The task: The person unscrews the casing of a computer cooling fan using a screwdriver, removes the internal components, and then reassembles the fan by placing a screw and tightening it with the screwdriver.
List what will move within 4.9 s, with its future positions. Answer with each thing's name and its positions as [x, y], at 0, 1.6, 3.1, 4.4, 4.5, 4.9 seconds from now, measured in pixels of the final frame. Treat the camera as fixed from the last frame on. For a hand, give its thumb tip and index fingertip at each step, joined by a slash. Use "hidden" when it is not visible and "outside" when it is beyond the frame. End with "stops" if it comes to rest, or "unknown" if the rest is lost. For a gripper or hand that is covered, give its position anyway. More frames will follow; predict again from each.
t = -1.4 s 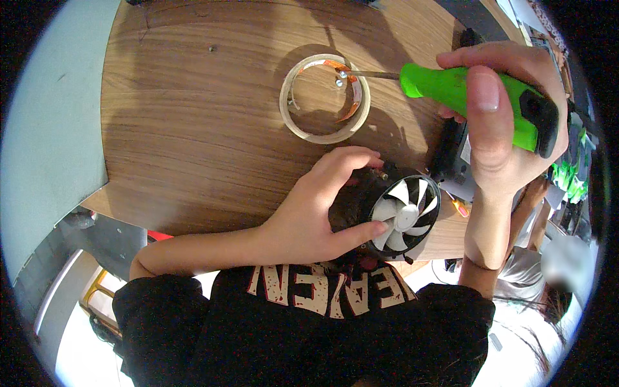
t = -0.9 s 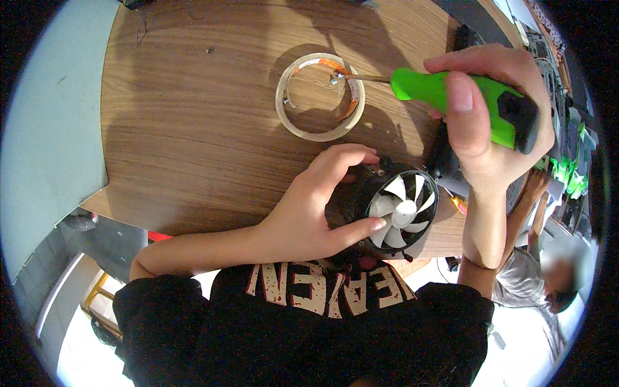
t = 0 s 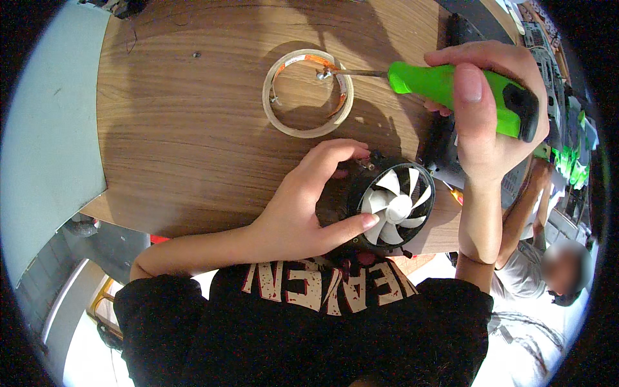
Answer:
green-handled screwdriver: [437, 87] [434, 79] [478, 185] [484, 268] [479, 294] [486, 274]
small silver screw: [325, 72] [313, 78] [342, 145] [376, 269] [385, 325] [387, 307]
left hand: [369, 220]/[366, 151] [369, 219]/[366, 150] [364, 216]/[367, 148] [370, 211]/[374, 145] stops
right hand: [463, 73]/[460, 52] [497, 62]/[474, 45] unknown

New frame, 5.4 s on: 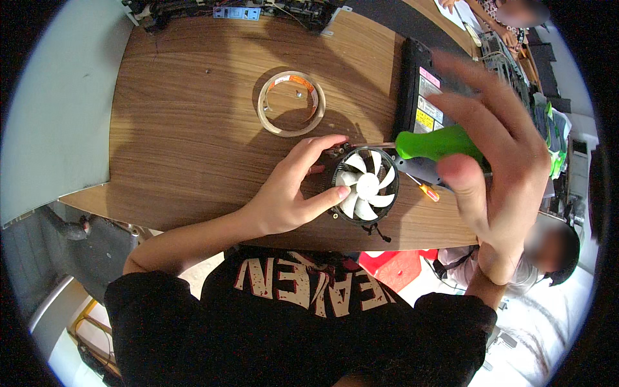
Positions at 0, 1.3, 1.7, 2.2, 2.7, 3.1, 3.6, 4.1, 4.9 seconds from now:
green-handled screwdriver: [426, 145] [431, 147] [421, 134] [432, 142] [428, 148] [435, 153] [416, 151] [425, 139] [496, 197]
black cooling fan with white blades: [366, 185] [370, 191] [367, 187] [368, 189] [365, 189] [366, 190] [366, 191] [352, 203] [365, 161]
small silver screw: [346, 147] [363, 147] [358, 139] [355, 141] [358, 147] [366, 145] [348, 141] hidden hidden
left hand: [344, 192]/[343, 139] [345, 198]/[349, 146] [346, 193]/[345, 140] [347, 195]/[346, 141] [345, 196]/[346, 142] [345, 194]/[347, 142] [343, 195]/[348, 142] [340, 191]/[348, 151] [351, 218]/[343, 116]
right hand: [428, 142]/[453, 116] [427, 145]/[471, 118] [452, 172]/[446, 139] [461, 166]/[458, 107] [434, 168]/[483, 133] [473, 235]/[442, 162] [474, 199]/[470, 189] [451, 162]/[483, 95] [531, 237]/[545, 204]

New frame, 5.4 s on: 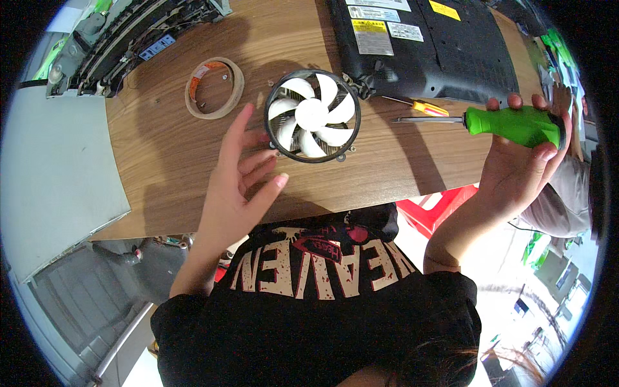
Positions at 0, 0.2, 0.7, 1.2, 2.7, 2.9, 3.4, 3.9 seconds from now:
green-handled screwdriver: [488, 122] [489, 128] [479, 122] [478, 137] [471, 158] [471, 151] [500, 152] [480, 153]
small silver screw: [224, 76] [224, 76] [224, 76] hidden [331, 88] [338, 85] [404, 74] [369, 125]
left hand: [282, 176]/[247, 112] [244, 151]/[237, 112] [194, 107]/[196, 100] [222, 77]/[218, 75] [321, 83]/[327, 89] [324, 77]/[327, 97] [303, 169]/[352, 82] [307, 168]/[342, 110]
right hand: [559, 157]/[561, 108] [559, 155]/[557, 104] [541, 131]/[534, 80] [536, 138]/[532, 93] [490, 221]/[516, 169] [496, 203]/[514, 158] [528, 190]/[527, 159] [533, 165]/[529, 139]

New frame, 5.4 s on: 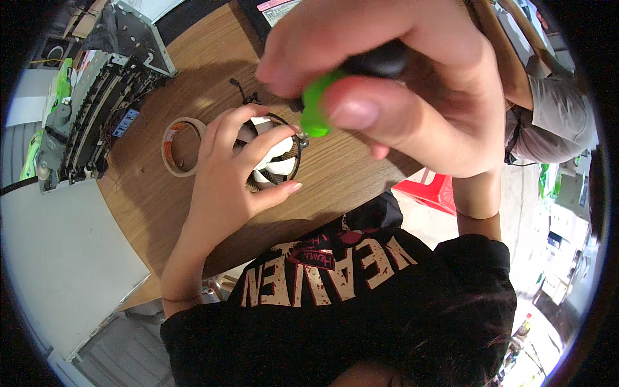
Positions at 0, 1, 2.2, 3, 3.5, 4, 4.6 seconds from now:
green-handled screwdriver: [321, 102] [324, 105] [303, 109] [354, 119] [348, 140] [334, 119] [328, 144]
black cooling fan with white blades: [266, 150] [254, 128] hidden [259, 152] [253, 146] [258, 154] [258, 157]
left hand: [284, 184]/[286, 133] [271, 159]/[269, 109] [281, 189]/[258, 143] [284, 173]/[258, 105] [281, 184]/[263, 114] [281, 175]/[260, 107] [280, 185]/[257, 117]
right hand: [346, 140]/[331, 95] [351, 140]/[331, 88] [325, 149]/[296, 91] [340, 150]/[323, 90] [349, 100]/[336, 30] [334, 144]/[311, 72] [337, 123]/[314, 40]

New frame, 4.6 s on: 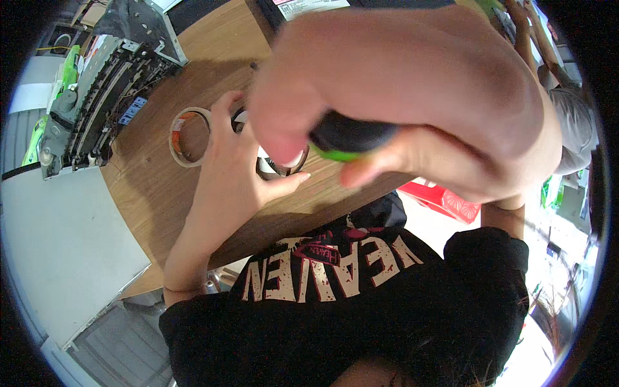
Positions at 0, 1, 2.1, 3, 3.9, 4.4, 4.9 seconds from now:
green-handled screwdriver: [346, 138] [320, 86] [449, 63] [463, 74] [484, 88] [482, 87] [447, 91]
small silver screw: hidden hidden hidden hidden outside [336, 6] [321, 2]
left hand: [289, 179]/[270, 110] [291, 181]/[270, 113] [185, 155]/[174, 127] [179, 148]/[174, 145] outside outside outside
right hand: [355, 118]/[338, 35] [363, 146]/[343, 55] [508, 32]/outside [494, 48]/[463, 27] [543, 126]/[513, 85] [542, 140]/[515, 92] [480, 169]/[487, 120]

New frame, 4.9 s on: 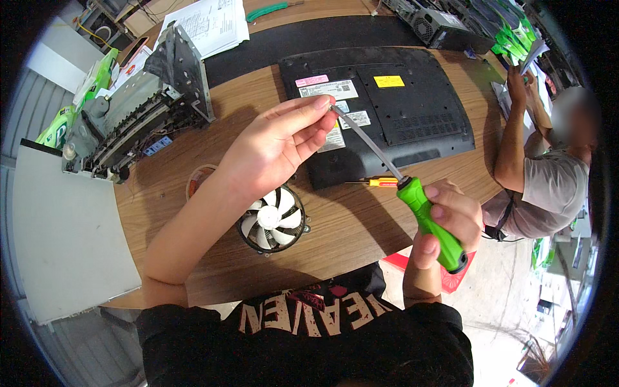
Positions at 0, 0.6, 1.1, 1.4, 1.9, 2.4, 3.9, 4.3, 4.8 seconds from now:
green-handled screwdriver: [412, 193] [389, 195] [388, 204] [391, 201] [400, 203] [406, 190] [437, 163] [416, 184] [358, 148]
small silver screw: [333, 106] [315, 118] [318, 143] [323, 127] [323, 128] [332, 127] [371, 90] [328, 165] [288, 177]
left hand: [314, 98]/[329, 99] [307, 109]/[315, 114] [314, 131]/[318, 138] [316, 110]/[330, 128] [317, 111]/[335, 129] [324, 110]/[343, 126] [300, 233]/[284, 182] [295, 235]/[274, 187] [296, 239]/[279, 185]
right hand: [428, 253]/[444, 214] [392, 221]/[400, 220] [390, 227]/[401, 224] [389, 228]/[400, 223] [397, 242]/[418, 221] [427, 217]/[426, 192] [468, 186]/[456, 168] [454, 182]/[441, 173] [353, 128]/[371, 126]

